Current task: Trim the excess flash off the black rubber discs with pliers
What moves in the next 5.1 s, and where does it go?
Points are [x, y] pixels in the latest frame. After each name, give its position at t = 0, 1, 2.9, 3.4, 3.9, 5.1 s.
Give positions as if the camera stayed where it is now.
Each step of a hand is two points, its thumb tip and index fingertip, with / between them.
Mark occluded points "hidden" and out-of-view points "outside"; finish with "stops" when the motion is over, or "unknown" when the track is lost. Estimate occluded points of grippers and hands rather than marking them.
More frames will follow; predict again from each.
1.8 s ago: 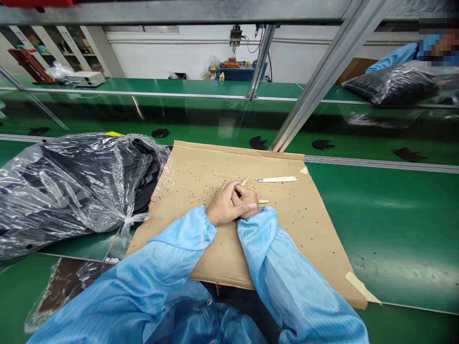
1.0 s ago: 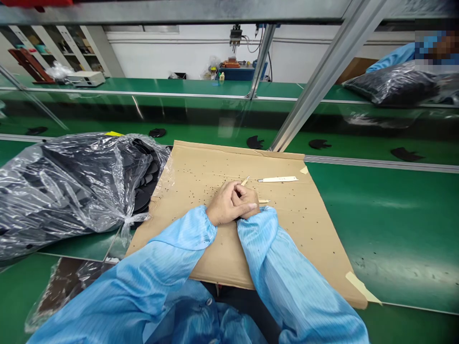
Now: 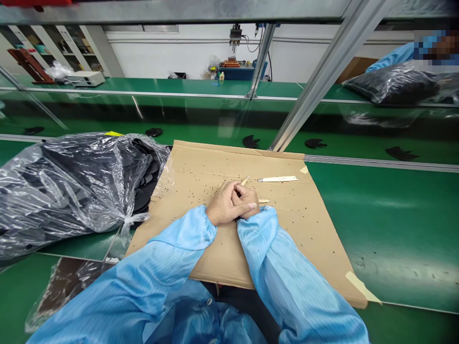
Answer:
black rubber disc piece: [250, 142] [250, 142] [202, 173] [206, 173] [212, 174] [233, 186]
left hand: [254, 207]/[243, 183] [254, 206]/[243, 183] [206, 170]/[209, 170] unknown
right hand: [230, 190]/[234, 198] [231, 190]/[234, 198] [201, 161]/[201, 155] [153, 171]/[159, 171] [216, 169]/[223, 167] [238, 183]/[240, 188]

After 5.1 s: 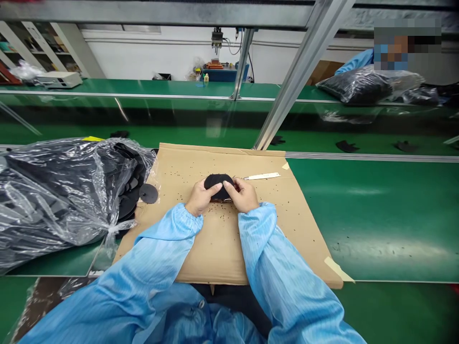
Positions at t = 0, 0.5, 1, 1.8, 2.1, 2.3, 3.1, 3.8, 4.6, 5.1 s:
pliers with cream handles: [226, 197] [226, 197] [226, 197] [226, 197] [226, 197] [227, 194] [244, 173] [223, 185] [229, 186] [220, 195]
black rubber disc piece: [219, 185] [220, 188] [215, 184] [215, 183] [210, 181] [203, 178] [205, 179] [204, 180] [205, 179] [211, 184]
left hand: [222, 184]/[220, 178] [223, 188]/[224, 181] [217, 177]/[218, 181] [216, 178]/[210, 174] [210, 175]/[208, 172] [205, 172]/[203, 172] [207, 174]/[204, 173] [206, 175]/[204, 175] [209, 177]/[204, 169] [210, 173]/[206, 173]
right hand: [224, 183]/[227, 187] [224, 186]/[227, 198] [223, 187]/[217, 180] [225, 180]/[224, 176] [232, 178]/[231, 175] [225, 198]/[227, 179] [246, 172]/[239, 167] [221, 186]/[222, 180] [224, 187]/[223, 185] [212, 196]/[212, 197]

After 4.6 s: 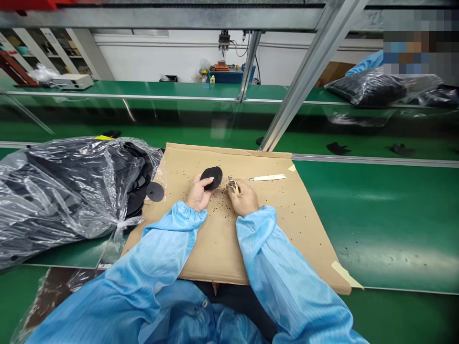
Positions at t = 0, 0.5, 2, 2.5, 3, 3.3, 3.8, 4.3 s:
pliers with cream handles: [234, 186] [226, 195] [227, 195] [241, 185] [247, 181] [247, 181] [267, 174] [273, 175]
black rubber disc piece: [211, 179] [216, 185] [209, 189] [213, 182] [218, 179] [185, 130] [167, 136] [167, 136]
black rubber disc piece: [260, 141] [260, 141] [260, 141] [260, 141] [260, 141] [260, 141] [260, 141] [260, 129]
left hand: [215, 177]/[210, 169] [215, 173]/[211, 173] [217, 178]/[214, 174] [214, 175]/[210, 170] [222, 175]/[223, 172] [194, 137]/[197, 130] [246, 138]/[240, 136] [255, 134]/[251, 128]
right hand: [229, 187]/[228, 185] [217, 196]/[218, 197] [234, 199]/[225, 196] [233, 184]/[232, 178] [235, 181]/[235, 175] [235, 181]/[233, 176] [251, 176]/[250, 172] [254, 176]/[253, 172]

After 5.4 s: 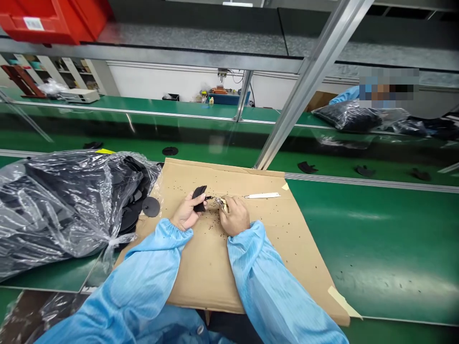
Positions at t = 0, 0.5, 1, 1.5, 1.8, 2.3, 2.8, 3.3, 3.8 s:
pliers with cream handles: [222, 204] [222, 204] [225, 207] [214, 220] [217, 212] [214, 211] [212, 213] [222, 206] [216, 207]
right hand: [223, 207]/[220, 200] [225, 208]/[220, 204] [222, 209]/[218, 207] [208, 221]/[203, 213] [214, 214]/[210, 206] [217, 216]/[213, 206] [219, 218]/[214, 213] [221, 210]/[221, 201] [214, 209]/[218, 198]

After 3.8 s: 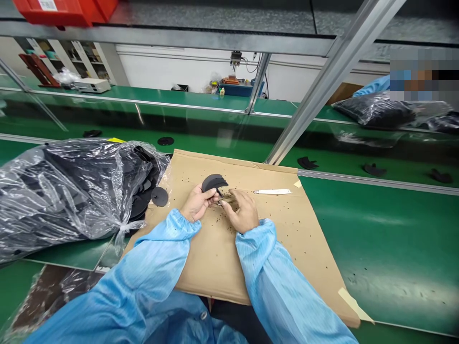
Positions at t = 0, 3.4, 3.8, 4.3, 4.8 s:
black rubber disc piece: [214, 183] [215, 192] [217, 193] [219, 197] [217, 193]
left hand: [218, 190]/[213, 183] [222, 193]/[220, 184] [221, 191]/[221, 187] stops

